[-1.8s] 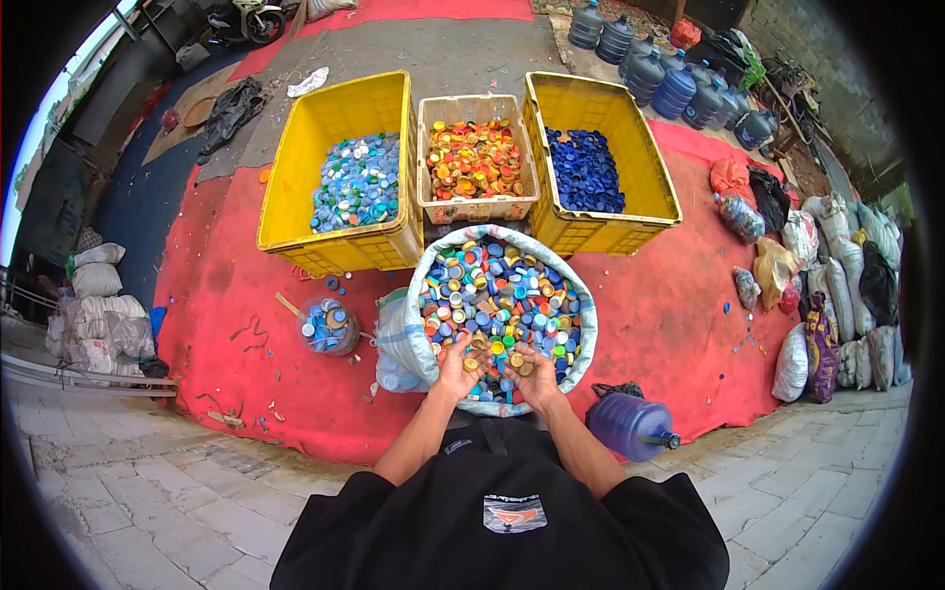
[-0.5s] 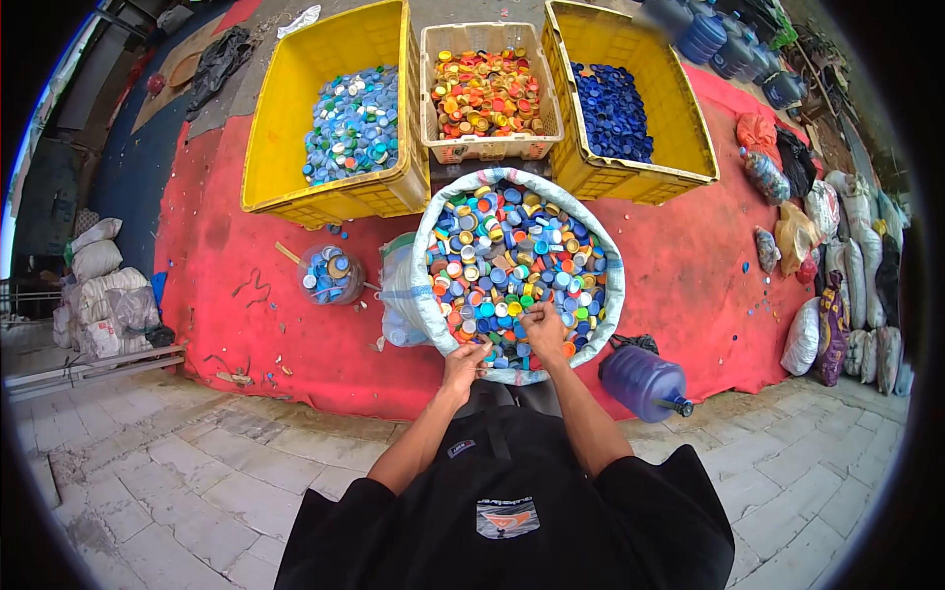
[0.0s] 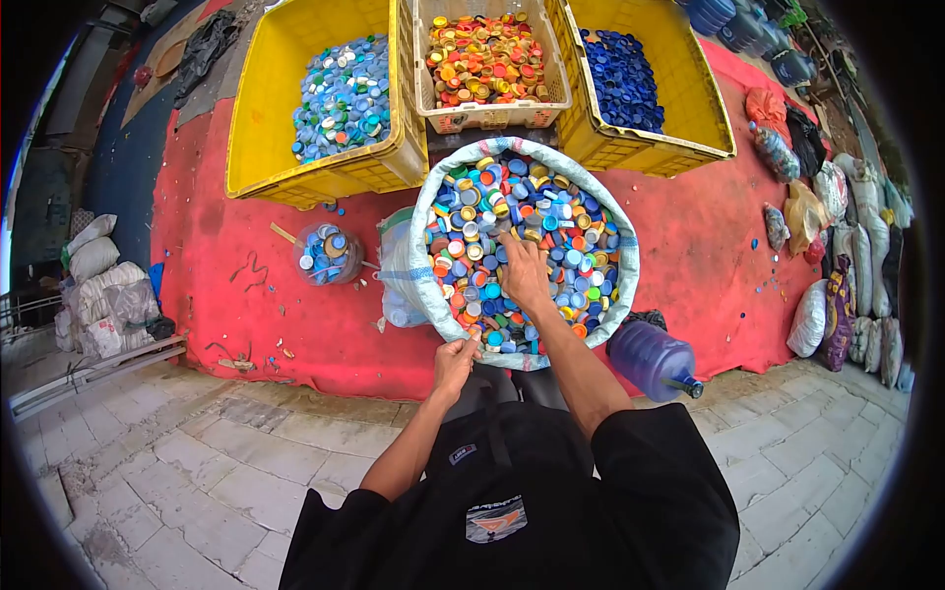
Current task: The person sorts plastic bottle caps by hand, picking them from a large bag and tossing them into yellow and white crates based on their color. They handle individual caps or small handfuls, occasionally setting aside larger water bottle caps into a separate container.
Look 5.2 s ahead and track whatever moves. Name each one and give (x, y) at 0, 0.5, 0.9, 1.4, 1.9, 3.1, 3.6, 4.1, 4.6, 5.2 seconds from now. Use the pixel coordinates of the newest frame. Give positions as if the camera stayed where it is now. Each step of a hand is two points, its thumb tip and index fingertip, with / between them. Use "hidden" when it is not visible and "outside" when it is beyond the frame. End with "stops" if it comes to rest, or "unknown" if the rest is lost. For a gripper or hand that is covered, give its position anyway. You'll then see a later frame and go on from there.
light blue bottle caps: hidden hidden (597, 331) (611, 342) hidden (631, 332) (558, 304) (431, 253) hidden hidden
light blue bottle caps: hidden hidden hidden hidden (519, 302) (580, 295) (490, 309) (378, 256) hidden hidden
left hand: (478, 335)/(478, 357) (492, 320)/(487, 320) (546, 292)/(540, 263) (577, 270)/(584, 243) (516, 282)/(523, 285) (586, 299)/(579, 282) (483, 291)/(497, 285) (355, 236)/(380, 232) (324, 226)/(341, 237) (472, 331)/(473, 344)
right hand: (511, 266)/(504, 235) (540, 265)/(541, 249) (617, 306)/(606, 320) (621, 313)/(616, 322) (592, 278)/(604, 258) (643, 313)/(635, 301) (573, 291)/(553, 274) (437, 237)/(419, 234) (488, 212)/(503, 197) (519, 314)/(526, 301)

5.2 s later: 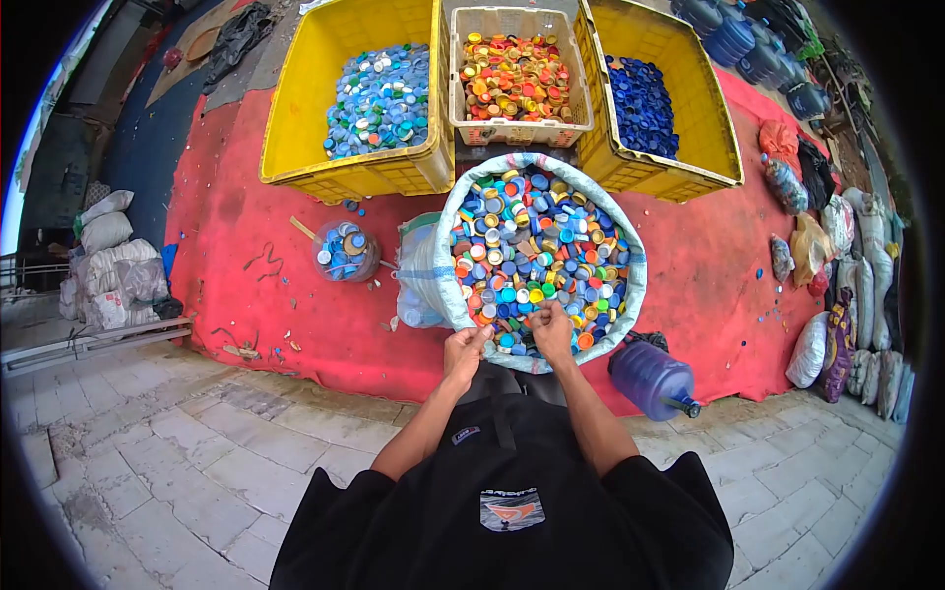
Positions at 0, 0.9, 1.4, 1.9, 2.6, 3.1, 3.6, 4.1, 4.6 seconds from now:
red-orange bottle caps: hidden (513, 263) (575, 326) (569, 325) (505, 280) (509, 285) hidden hidden hidden
orange bottle caps: hidden hidden hidden hidden hidden hidden (519, 322) (516, 330) (504, 343)
left hand: (488, 328)/(489, 341) (483, 316)/(475, 317) (511, 283)/(499, 270) (511, 282)/(501, 261) (444, 294)/(450, 308) (480, 280)/(494, 288) (529, 276)/(536, 290) (525, 292)/(533, 303) (515, 314)/(516, 322)
right hand: (532, 317)/(540, 306) (519, 269)/(527, 251) (581, 321)/(578, 310) (571, 315)/(569, 310) (508, 292)/(508, 273) (502, 297)/(512, 271) (536, 310)/(556, 277) (531, 318)/(533, 295) (522, 346)/(525, 318)

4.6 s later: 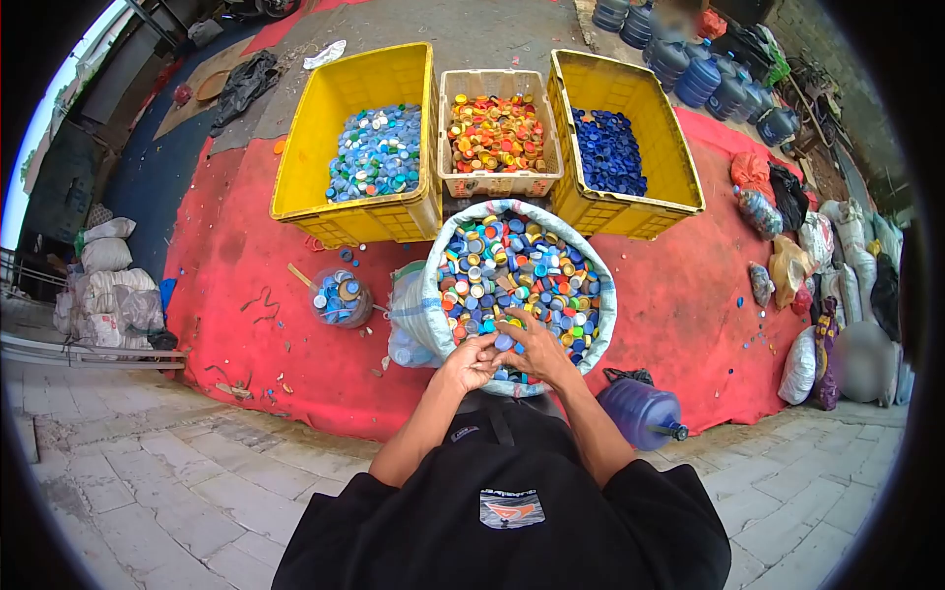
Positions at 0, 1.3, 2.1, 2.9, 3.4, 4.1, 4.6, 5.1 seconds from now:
red-orange bottle caps: hidden hidden hidden (550, 328) (532, 336) hidden hidden hidden
orange bottle caps: (484, 357) (464, 332) (488, 333) (495, 338) (488, 332) hidden hidden hidden
left hand: (493, 331)/(494, 338) (465, 320)/(470, 312) (493, 336)/(495, 317) (497, 320)/(504, 313) (481, 312)/(496, 313) (454, 263)/(452, 278) (479, 341)/(480, 350) (463, 345)/(468, 353)
right hand: (499, 352)/(500, 329) (558, 339)/(564, 328) (550, 320)/(553, 306) (557, 336)/(548, 316) (545, 332)/(533, 323) (569, 298)/(566, 296) (533, 339)/(540, 332) (513, 330)/(509, 310)

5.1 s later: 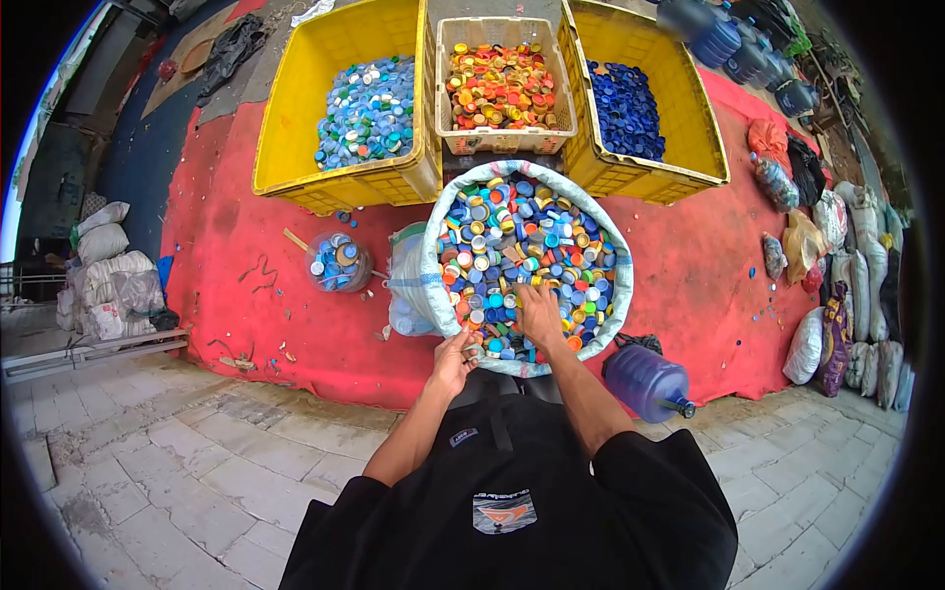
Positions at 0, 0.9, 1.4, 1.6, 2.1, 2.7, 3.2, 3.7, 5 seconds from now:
yellow bottle caps: hidden (559, 331) (576, 345) (577, 341) (540, 279) hidden hidden (611, 341) (547, 316)
yellow bottle caps: hidden hidden hidden hidden (479, 287) (471, 305) hidden hidden (516, 328)
left hand: (466, 328)/(472, 336) (508, 238)/(488, 235) (517, 225)/(492, 216) (515, 227)/(491, 217) (474, 270)/(476, 271) (465, 288)/(473, 286) (500, 303)/(492, 306) (560, 327)/(563, 309) (552, 335)/(539, 308)
right hand: (521, 310)/(517, 288) (566, 317)/(559, 320) (575, 325)/(570, 326) (572, 320)/(570, 320) (540, 286)/(547, 276) (535, 287)/(544, 270) (586, 306)/(590, 297) (626, 338)/(614, 325) (570, 302)/(549, 292)

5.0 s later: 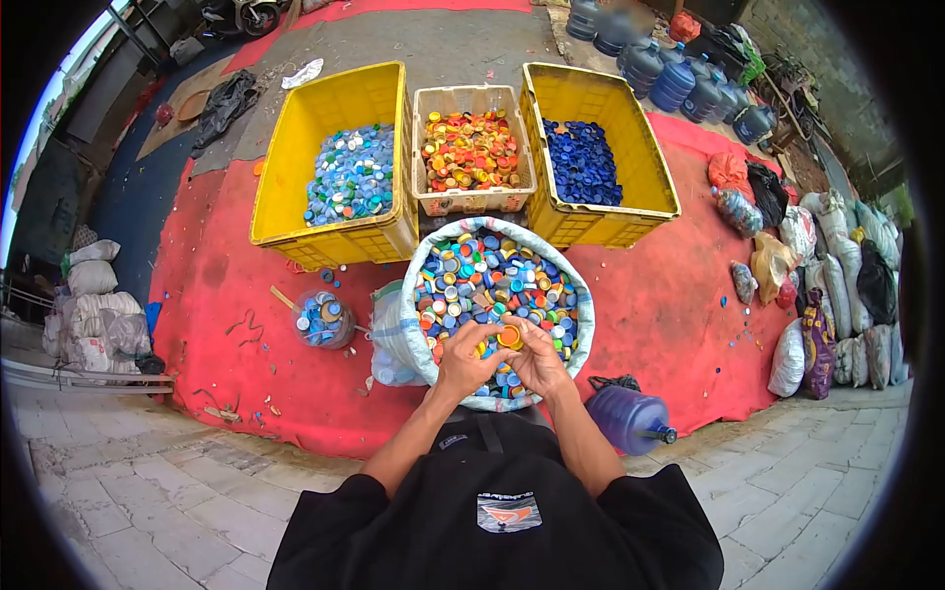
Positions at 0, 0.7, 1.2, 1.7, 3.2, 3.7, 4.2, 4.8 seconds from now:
yellow bottle caps: (481, 348) (474, 349) (463, 351) (452, 351) hidden hidden hidden hidden
left hand: (513, 353)/(500, 330) (499, 355)/(486, 335) (494, 354)/(470, 330) (449, 335)/(456, 330) (438, 306)/(444, 312) (465, 352)/(462, 369) stops
right hand: (526, 324)/(508, 319) (502, 335)/(495, 328) (496, 338)/(492, 328) (506, 331)/(511, 313) (546, 317)/(546, 330) (518, 361)/(531, 365) (510, 349)/(517, 343) (490, 355)/(504, 346)

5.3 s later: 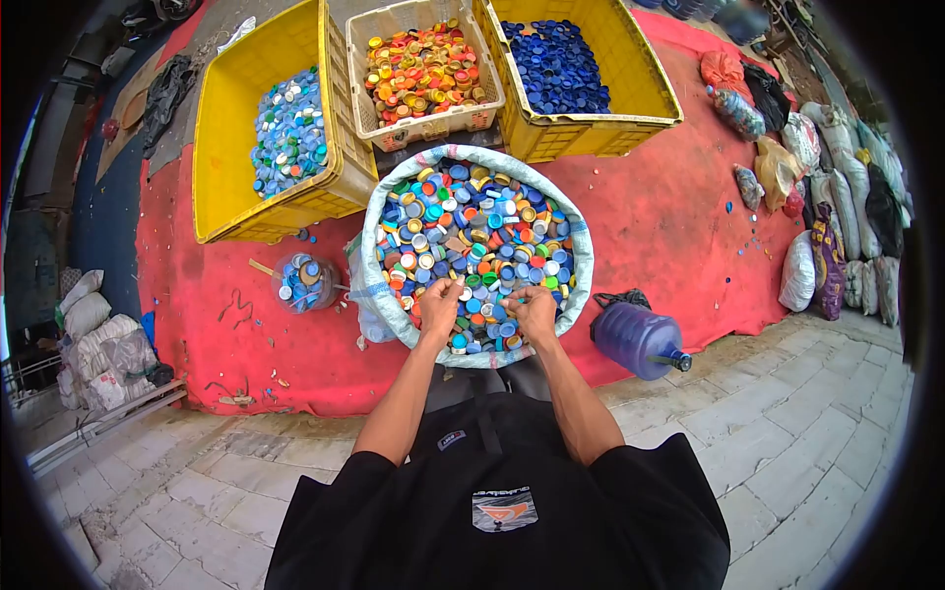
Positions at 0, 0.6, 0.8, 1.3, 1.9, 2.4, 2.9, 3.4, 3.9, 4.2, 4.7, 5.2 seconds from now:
green bottle caps: hidden hidden hidden hidden hidden hidden (538, 311) (535, 323) (486, 326) (483, 326) (479, 327) (283, 192)
green bottle caps: hidden hidden hidden hidden hidden hidden hidden hidden hidden (434, 343) (417, 338) (232, 210)
left hand: (462, 279)/(461, 291) (491, 254)/(474, 243) (492, 252)/(476, 242) (464, 271)/(463, 269) (424, 315)/(430, 326) (458, 311)/(450, 315) (479, 285)/(466, 274) (477, 282)/(475, 288) (449, 312)/(462, 319) (427, 311)/(442, 311) (394, 313)/(418, 311) (188, 222)/(231, 194)
right hand: (503, 302)/(513, 299) (537, 290)/(533, 306) (538, 293)/(532, 302) (524, 309)/(517, 303) (494, 289)/(490, 280) (496, 275)/(498, 266) (528, 308)/(526, 297) (534, 309)/(526, 308) (460, 337)/(459, 306) (483, 308)/(486, 284) (495, 288)/(464, 296) (314, 155)/(323, 170)

